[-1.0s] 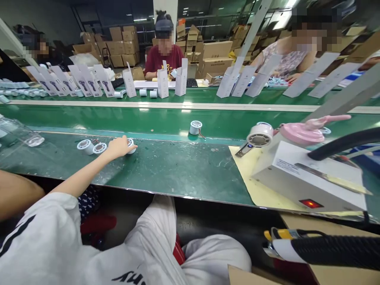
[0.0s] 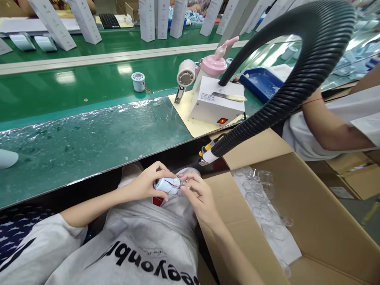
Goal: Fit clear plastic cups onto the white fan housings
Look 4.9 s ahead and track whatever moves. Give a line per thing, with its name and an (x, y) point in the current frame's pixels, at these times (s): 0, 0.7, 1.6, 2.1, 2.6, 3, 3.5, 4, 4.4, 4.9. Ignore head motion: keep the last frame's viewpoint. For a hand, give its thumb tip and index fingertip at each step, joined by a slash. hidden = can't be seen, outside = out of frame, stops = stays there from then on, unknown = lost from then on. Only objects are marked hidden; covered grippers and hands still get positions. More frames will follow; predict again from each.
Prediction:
white fan housing: (168, 186) (170, 191) (171, 197) (172, 199) (173, 198) (172, 196) (174, 200) (172, 200) (172, 205) (173, 207)
clear plastic cup: (185, 186) (183, 194) (184, 198) (184, 202) (183, 200) (180, 199) (178, 201) (176, 201) (176, 205) (177, 208)
left hand: (173, 202)/(177, 179) (169, 209)/(180, 177) (165, 214)/(181, 183) (165, 217)/(183, 185) (167, 214)/(181, 187) (170, 210)/(179, 182) (165, 214)/(180, 182) (167, 223)/(182, 183) (166, 228)/(183, 189) (163, 229)/(183, 190)
right hand: (180, 184)/(181, 194) (177, 204)/(178, 189) (183, 200)/(181, 188) (186, 188)/(178, 192) (186, 183)/(168, 199) (176, 209)/(173, 196) (176, 214)/(174, 188) (184, 198)/(174, 192) (185, 206)/(177, 196) (188, 195)/(174, 200)

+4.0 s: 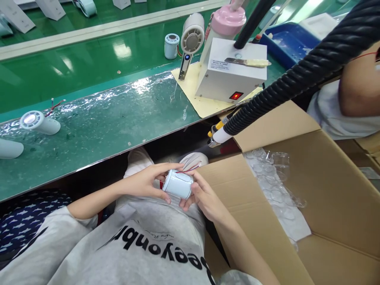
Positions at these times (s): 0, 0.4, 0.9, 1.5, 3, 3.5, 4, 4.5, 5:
white fan housing: (178, 184) (178, 189) (179, 191) (178, 187) (124, 51) stops
white fan housing: (40, 123) (40, 123) (40, 123) (40, 123) (40, 123) (36, 128) (110, 146) (173, 175) (185, 177)
clear plastic cup: (182, 185) (182, 189) (183, 192) (181, 187) (125, 53) stops
clear plastic cup: hidden hidden hidden hidden hidden hidden (209, 181) (194, 175) (205, 175)
left hand: (174, 206)/(188, 166) (173, 211)/(190, 173) (169, 212)/(189, 173) (174, 191)/(176, 179) (122, 85)/(118, 76) (58, 128)/(46, 120) (107, 126)/(121, 138) (182, 184)/(182, 166) (185, 193)/(192, 163)
right hand: (190, 181)/(181, 176) (192, 190)/(183, 180) (195, 178)/(180, 184) (179, 203)/(179, 176) unknown

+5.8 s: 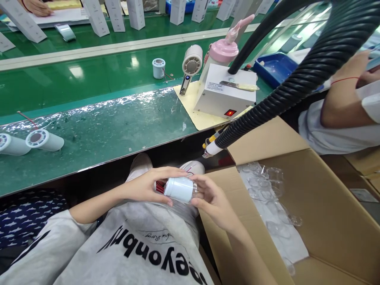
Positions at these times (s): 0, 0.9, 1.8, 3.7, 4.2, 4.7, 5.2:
white fan housing: (179, 189) (180, 193) (182, 190) (138, 71) stops
white fan housing: (45, 140) (45, 140) (45, 140) (113, 152) (167, 182) (170, 178) (176, 179)
clear plastic cup: (194, 190) (192, 197) (187, 192) (139, 73) stops
clear plastic cup: hidden hidden hidden (208, 186) (181, 170) (187, 177) (189, 183)
left hand: (174, 208)/(191, 174) (171, 212)/(190, 180) (172, 207)/(187, 174) (117, 136)/(127, 148) (170, 182)/(174, 179) (176, 194)/(180, 171) (176, 192)/(182, 166)
right hand: (188, 198)/(187, 179) (195, 177)/(179, 187) (186, 205)/(184, 180) (189, 187)/(183, 171) (183, 178)/(174, 175) (183, 177)/(182, 185) (179, 192)/(179, 180)

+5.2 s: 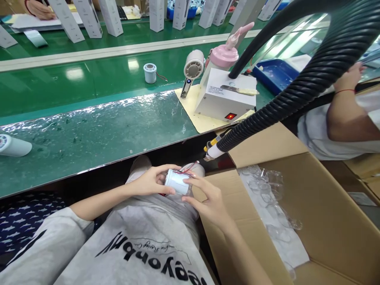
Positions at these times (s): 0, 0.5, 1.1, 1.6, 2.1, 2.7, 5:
white fan housing: (178, 182) (181, 188) (180, 192) (179, 195) (182, 190) (207, 167) hidden
white fan housing: (14, 146) (14, 146) (14, 146) (14, 146) (14, 146) hidden (168, 180)
clear plastic cup: (190, 186) (193, 191) (192, 193) (190, 198) (188, 192) (201, 169) hidden
left hand: (177, 195)/(183, 168) (175, 207)/(189, 175) (173, 210)/(190, 177) (170, 211)/(189, 180) (173, 206)/(187, 172) (200, 168)/(202, 155) (184, 170)/(180, 175)
right hand: (180, 195)/(181, 183) (186, 201)/(186, 182) (192, 189)/(187, 182) (193, 180)/(183, 189) (185, 172)/(173, 192) (193, 163)/(193, 173) (269, 204)/(249, 194)

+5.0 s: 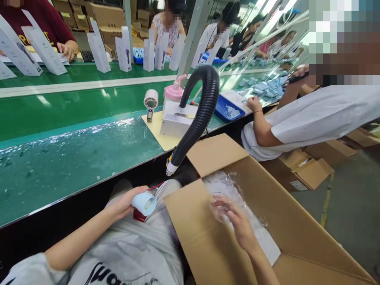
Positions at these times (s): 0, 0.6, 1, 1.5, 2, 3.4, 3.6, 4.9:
white fan housing: (144, 203) (150, 205) (152, 211) (150, 213) (151, 216) (151, 216) (153, 219) (84, 111)
clear plastic cup: (220, 210) (169, 206) (171, 208) (167, 215) (169, 217) (159, 218) (159, 221) (86, 113)
left hand: (151, 188)/(150, 195) (158, 218)/(158, 198) (155, 230)/(164, 202) (149, 234)/(161, 197) (148, 237)/(162, 200) (148, 230)/(157, 202) (147, 237)/(159, 203) (89, 116)/(82, 109)
right hand: (224, 207)/(212, 201) (159, 212)/(159, 216) (164, 202)/(165, 214) (158, 228)/(159, 207) (160, 221)/(161, 206) (154, 236)/(153, 215) (156, 235)/(154, 214) unknown

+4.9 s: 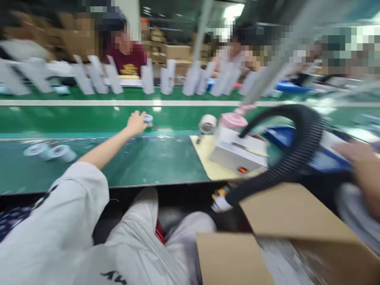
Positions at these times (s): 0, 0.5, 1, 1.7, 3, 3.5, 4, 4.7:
white fan housing: (62, 153) (63, 156) (155, 211) (178, 226) (204, 208) (192, 226) (188, 243) (187, 245)
clear plastic cup: hidden hidden (183, 216) (194, 235) (220, 225) (208, 239) (204, 254) (203, 257)
left hand: (152, 126)/(149, 119) (77, 149)/(57, 150) (167, 197)/(166, 206) (182, 249)/(189, 223) (204, 221)/(211, 203) (188, 245)/(204, 219) (179, 265)/(207, 232) (177, 267)/(202, 234)

